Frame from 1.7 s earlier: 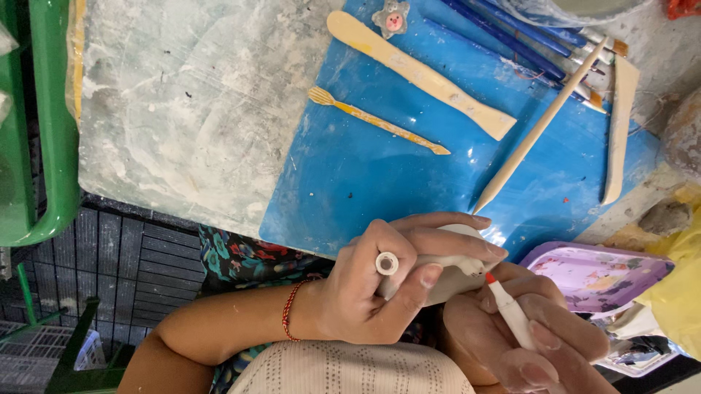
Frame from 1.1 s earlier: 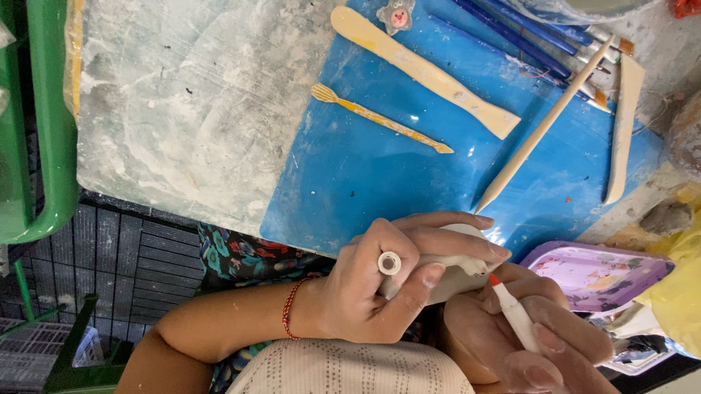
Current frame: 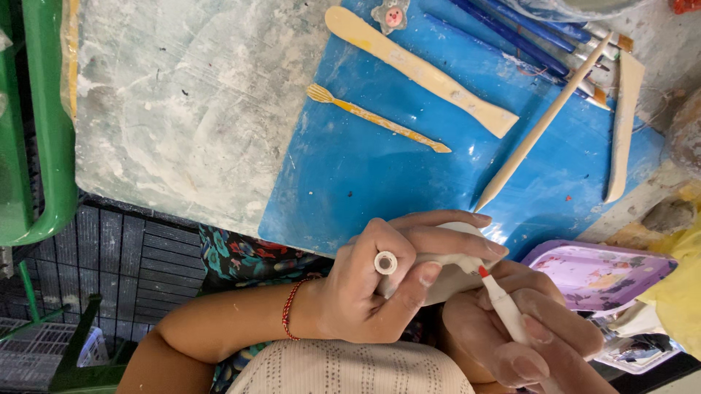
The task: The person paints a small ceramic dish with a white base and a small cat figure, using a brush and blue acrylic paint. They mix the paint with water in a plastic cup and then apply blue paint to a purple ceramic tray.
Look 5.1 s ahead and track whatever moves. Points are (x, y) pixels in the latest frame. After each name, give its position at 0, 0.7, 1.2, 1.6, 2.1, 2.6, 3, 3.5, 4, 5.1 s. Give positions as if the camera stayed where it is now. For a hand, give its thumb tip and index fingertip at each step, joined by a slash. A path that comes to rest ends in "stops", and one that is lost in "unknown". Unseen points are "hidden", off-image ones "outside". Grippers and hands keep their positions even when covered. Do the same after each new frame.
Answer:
small white clay dish with cat figure: (451, 268) (440, 266) (444, 271) (441, 275) stops
white marker with red tip: (517, 328) (547, 346) (551, 352) (494, 330) (474, 347) (468, 336) (467, 334) (467, 335) (471, 332) (500, 350)
small white marker cap: (384, 263) (366, 245) (361, 252) (364, 258) (357, 259) (359, 260) (359, 260) (357, 258) (360, 259) (366, 295)
left hand: (432, 263)/(416, 259) (417, 250)/(396, 251) (410, 255)/(391, 254) (412, 258)/(394, 255) (405, 258)/(397, 252) (406, 260)/(392, 259) (407, 260)/(392, 257) (406, 258)/(388, 255) (407, 257)/(392, 255) (418, 280)/(392, 278)
right hand: (539, 373)/(530, 323) (587, 282)/(559, 306) (561, 367)/(560, 321) (498, 326)/(526, 330) (445, 338)/(482, 337) (441, 324)/(473, 326) (440, 321)/(469, 323) (439, 324)/(476, 326) (449, 323)/(478, 323) (510, 379)/(507, 338)

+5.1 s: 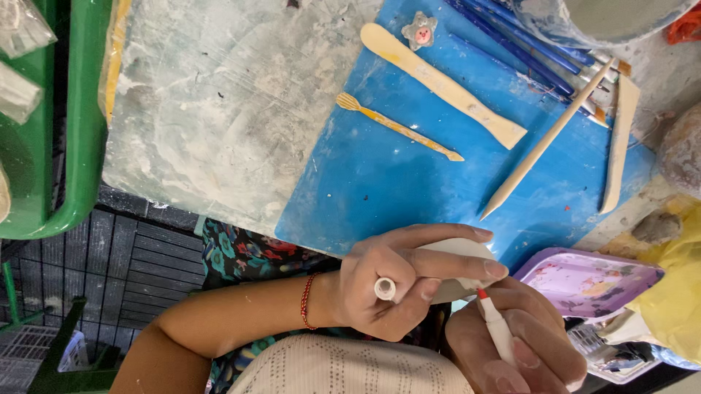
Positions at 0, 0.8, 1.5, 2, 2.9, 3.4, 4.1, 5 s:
white marker with red tip: (506, 346) (516, 353) (505, 335) (511, 336) (511, 337) (509, 338) (508, 334) (540, 346)
small white marker cap: (384, 289) (387, 288) (386, 283) (387, 283) (390, 286) (388, 285) (389, 280) (379, 263)
left hand: (434, 274)/(410, 272) (435, 271)/(404, 274) (430, 267)/(403, 269) (433, 268)/(404, 268) (438, 271)/(411, 268) (435, 270)/(408, 267) (435, 268)/(409, 267) (428, 259)/(406, 255)
right hand: (518, 373)/(513, 334) (563, 375)/(533, 318) (512, 355)/(524, 327) (520, 373)/(532, 333) (521, 380)/(531, 332) (522, 381)/(531, 327) (523, 372)/(526, 329) (554, 372)/(540, 315)

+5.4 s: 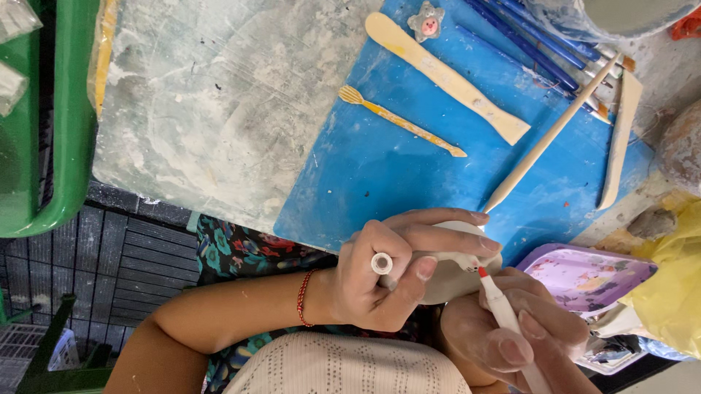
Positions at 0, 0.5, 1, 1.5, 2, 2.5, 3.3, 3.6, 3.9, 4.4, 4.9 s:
white marker with red tip: (514, 333) (525, 335) (548, 351) (545, 346) (521, 334) (523, 333) (514, 328) (515, 334) (510, 332) (516, 328) (500, 341)
small white marker cap: (381, 264) (381, 263) (381, 261) (363, 243) (367, 250) (368, 256) (371, 260) (373, 257) (374, 258) (378, 258) (372, 259)
left hand: (430, 258)/(409, 254) (430, 257)/(409, 255) (431, 256)/(411, 252) (418, 249)/(398, 246) (424, 252)/(402, 251) (422, 253)/(405, 254) (423, 255)/(408, 256) (425, 253)/(407, 254) (427, 255)/(410, 252) (430, 255)/(412, 254) (425, 253)/(409, 252)
right hand: (523, 361)/(529, 325) (541, 364)/(533, 324) (561, 369)/(551, 326) (566, 353)/(535, 318) (536, 336)/(499, 318) (471, 308)/(494, 311) (482, 297)/(501, 299) (486, 301)/(507, 311) (503, 311)/(492, 314) (502, 282)/(498, 294) (492, 331)/(493, 323)

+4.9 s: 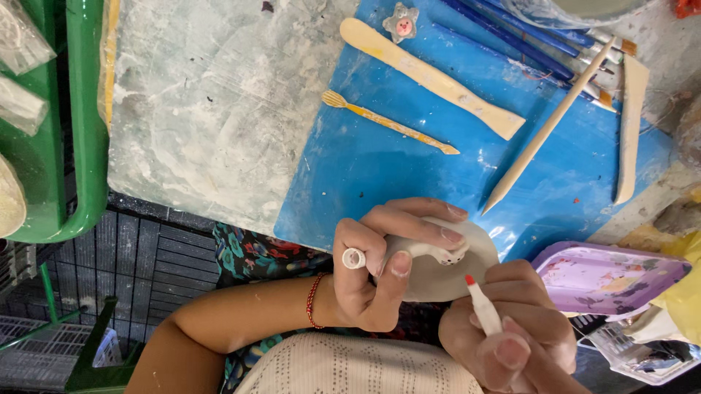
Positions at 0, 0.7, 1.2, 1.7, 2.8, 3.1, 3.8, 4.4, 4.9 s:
small white clay dish with cat figure: (442, 262) (442, 264) (442, 265) (445, 268) (451, 276) stops
white marker with red tip: (499, 339) (498, 332) (498, 333) (568, 345) (518, 330) (534, 343) (538, 342) (513, 343) (507, 340)
left hand: (405, 251)/(389, 250) (407, 255)/(391, 255) (407, 258)/(392, 256) (406, 250)/(389, 253) (411, 253)/(392, 252) (411, 256)/(393, 255) (411, 254)/(396, 256) (411, 260)/(397, 258) (414, 261)/(399, 261)
right hand: (489, 330)/(494, 321) (491, 309)/(489, 308) (509, 331)/(506, 315) (610, 334)/(562, 317) (531, 316)/(531, 306) (521, 320)/(539, 311) (555, 309)/(556, 300) (523, 335)/(502, 308) (522, 352)/(519, 314)

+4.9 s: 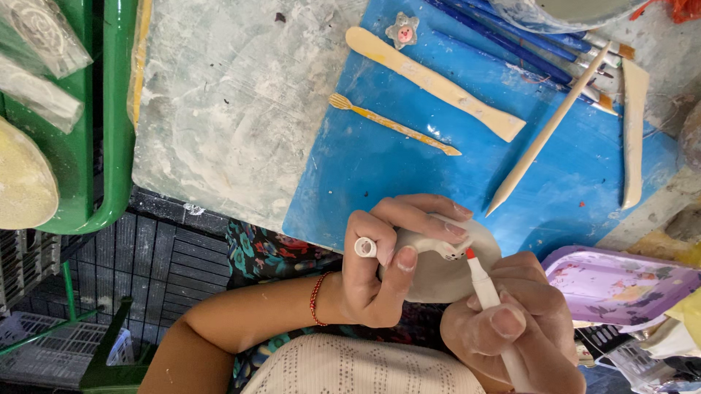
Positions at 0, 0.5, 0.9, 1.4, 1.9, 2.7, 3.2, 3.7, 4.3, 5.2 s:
small white clay dish with cat figure: (445, 260) (445, 260) (444, 261) (445, 260) (445, 259) (445, 262) (442, 273) (452, 288) stops
white marker with red tip: (499, 323) (507, 325) (503, 323) (499, 321) (508, 326) (508, 325) (549, 356) outside outside outside
small white marker cap: (365, 247) (365, 246) (364, 249) (365, 247) (366, 245) (366, 247) (371, 240) (353, 336) (451, 366) (487, 391)
left hand: (411, 248)/(397, 248) (410, 246)/(396, 245) (410, 248)/(398, 248) (412, 246)/(399, 245) (414, 246)/(398, 246) (413, 250)/(398, 248) (411, 243)/(399, 247) (350, 349)/(374, 311) (456, 371)/(460, 356) (489, 385)/(504, 373)
right hand: (512, 332)/(512, 300) (519, 331)/(512, 302) (505, 311)/(517, 288) (508, 327)/(529, 308) (529, 332)/(508, 303) (519, 330)/(539, 312) (569, 340)/(557, 316) outside/(610, 368) outside/(555, 384) outside

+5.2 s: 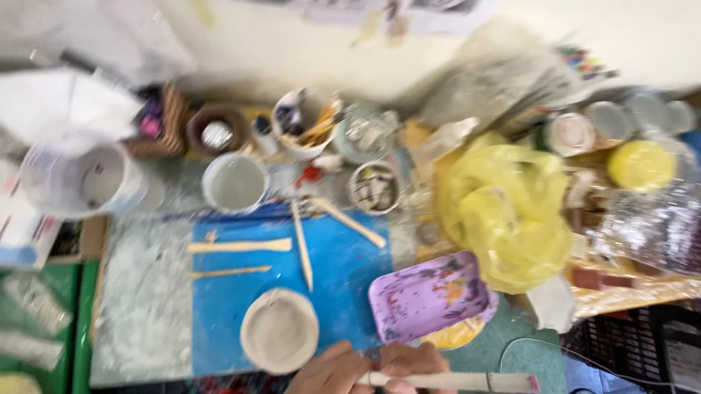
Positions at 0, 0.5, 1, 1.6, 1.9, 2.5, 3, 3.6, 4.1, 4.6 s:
small white clay dish with cat figure: (280, 331) (280, 331) (280, 331) (280, 331) (280, 331) (278, 302) (174, 322) (145, 317) (171, 298) (272, 260)
white marker with red tip: (455, 382) (595, 287) outside hidden hidden hidden hidden hidden hidden hidden
small white marker cap: (367, 379) (535, 316) hidden hidden hidden hidden hidden hidden hidden hidden
left hand: (370, 376)/(366, 356) (441, 322)/(436, 296) (437, 257)/(431, 217) (372, 266)/(404, 245) (288, 328)/(284, 321) (249, 322)/(245, 290) (103, 372)/(104, 329) (92, 350)/(70, 323) (128, 329)/(90, 310) (217, 291)/(189, 271)
right hand: (406, 378)/(404, 363) (589, 296)/(541, 294) outside (695, 59)/outside (404, 268)/(411, 247) (196, 368)/(184, 285) (139, 386)/(136, 292) (117, 370)/(119, 286) (173, 333)/(168, 277) (289, 237)/(278, 222)

